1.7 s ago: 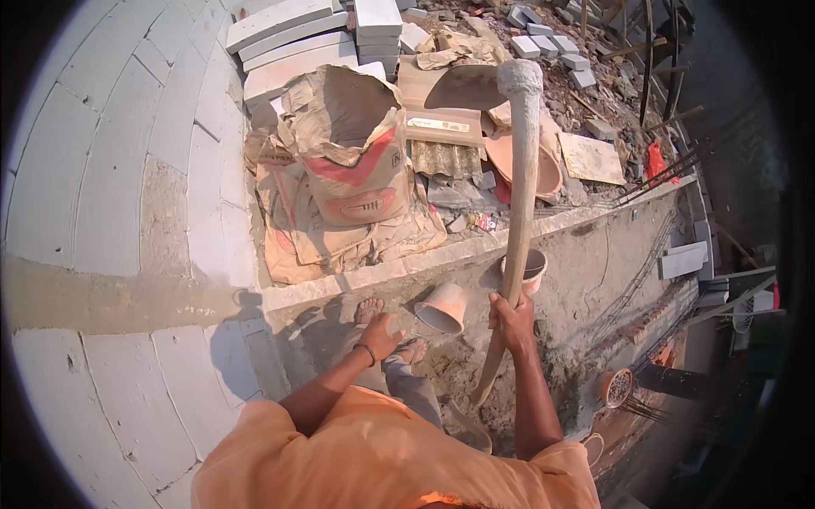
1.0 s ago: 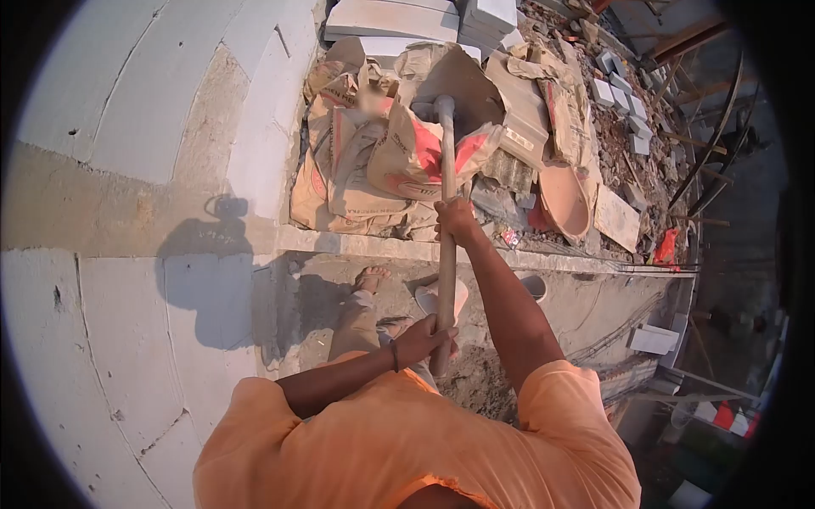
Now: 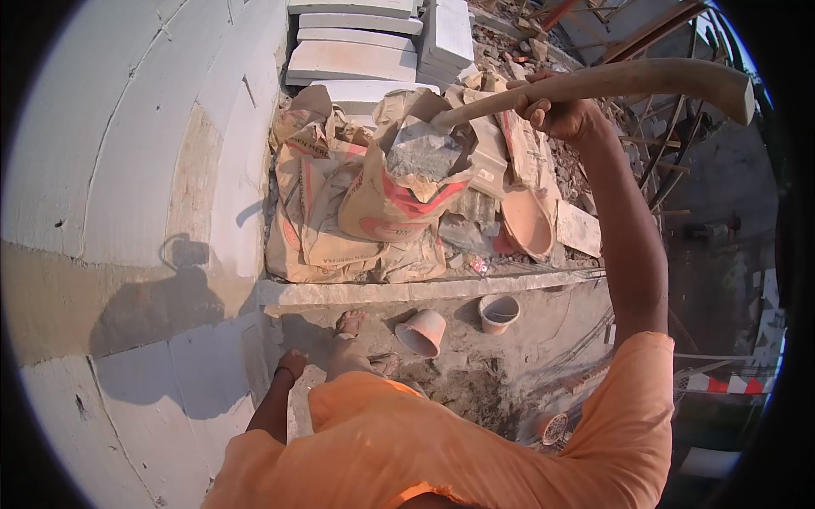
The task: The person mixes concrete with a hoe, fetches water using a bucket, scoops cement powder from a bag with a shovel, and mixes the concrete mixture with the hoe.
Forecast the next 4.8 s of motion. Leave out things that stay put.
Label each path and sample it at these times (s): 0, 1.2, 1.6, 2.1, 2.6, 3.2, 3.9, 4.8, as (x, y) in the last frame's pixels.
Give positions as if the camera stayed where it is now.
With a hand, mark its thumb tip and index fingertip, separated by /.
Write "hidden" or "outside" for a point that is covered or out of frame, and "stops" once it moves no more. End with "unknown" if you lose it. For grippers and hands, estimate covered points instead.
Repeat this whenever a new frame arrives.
hoe with cement-crusted head and dark wooden handle: (522, 98) (482, 355) (400, 476) (368, 464) (370, 497) (468, 393) (477, 264) (511, 304)
left hand: (308, 362)/(302, 361) (530, 371)/(511, 370) outside (381, 428)/(387, 428) (398, 453)/(403, 454) (381, 405)/(379, 394) (487, 286)/(480, 281) (453, 473)/(469, 467)
right hand: (534, 77)/(512, 90) (521, 400)/(515, 391) (421, 498)/(419, 492) (391, 477)/(389, 476) (404, 507)/(400, 508) (490, 409)/(487, 406) (442, 433)/(440, 429) outside

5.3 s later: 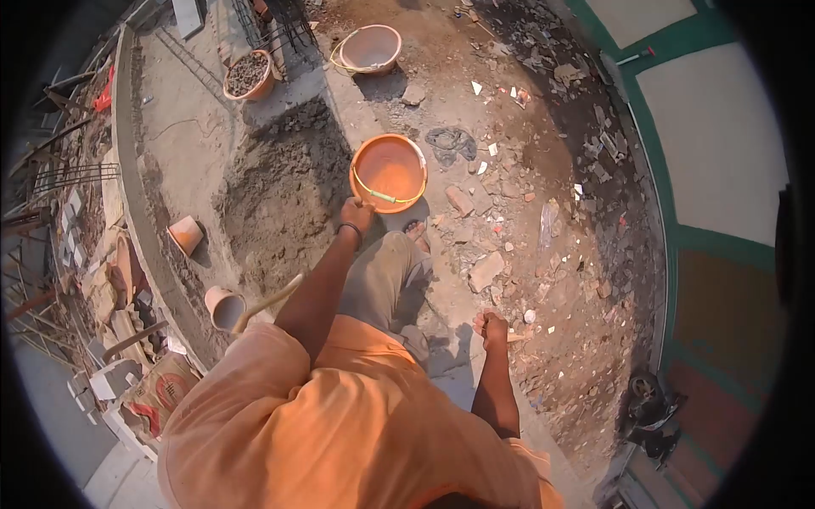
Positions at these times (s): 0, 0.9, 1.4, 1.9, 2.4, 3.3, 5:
hoe with shiny blade and pale wooden handle: (270, 302) (270, 302) (270, 302) (270, 302) (270, 302) (270, 302) (286, 305)
orange water bucket with yellow-green handle: (388, 174) (390, 178) (392, 172) (389, 189) (395, 233) (410, 222) (406, 140)
left hand: (371, 207)/(362, 203) (387, 184)/(386, 195) (382, 209)/(384, 223) (386, 189)/(394, 194) (388, 240)/(395, 245) (412, 209)/(418, 217) (269, 328)/(267, 330)
right hand: (489, 310)/(486, 307) (394, 139)/(395, 132) (390, 139)/(388, 138) (392, 152)/(393, 151) (403, 204)/(402, 203) (422, 186)/(423, 186) (417, 194)/(423, 191)

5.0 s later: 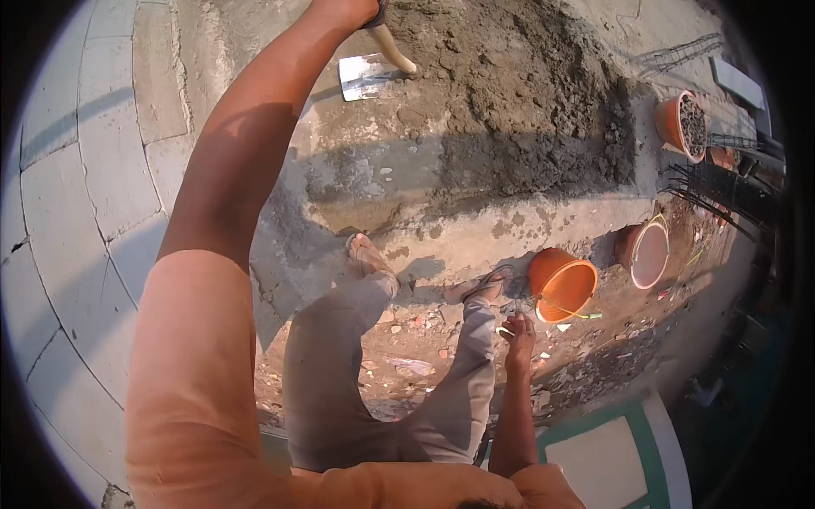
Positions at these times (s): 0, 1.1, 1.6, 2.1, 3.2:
hoe with shiny blade and pale wooden handle: (386, 45) (424, 152) (344, 235) (336, 163) (391, 216)
left hand: (367, 16)/(362, 9) (454, 264)/(451, 253) (303, 350)/(303, 339) (359, 280)/(353, 270) (382, 327)/(376, 323)
right hand: (521, 315)/(517, 312) (419, 170)/(425, 170) (329, 253)/(336, 254) (315, 176)/(324, 177) (387, 227)/(392, 229)

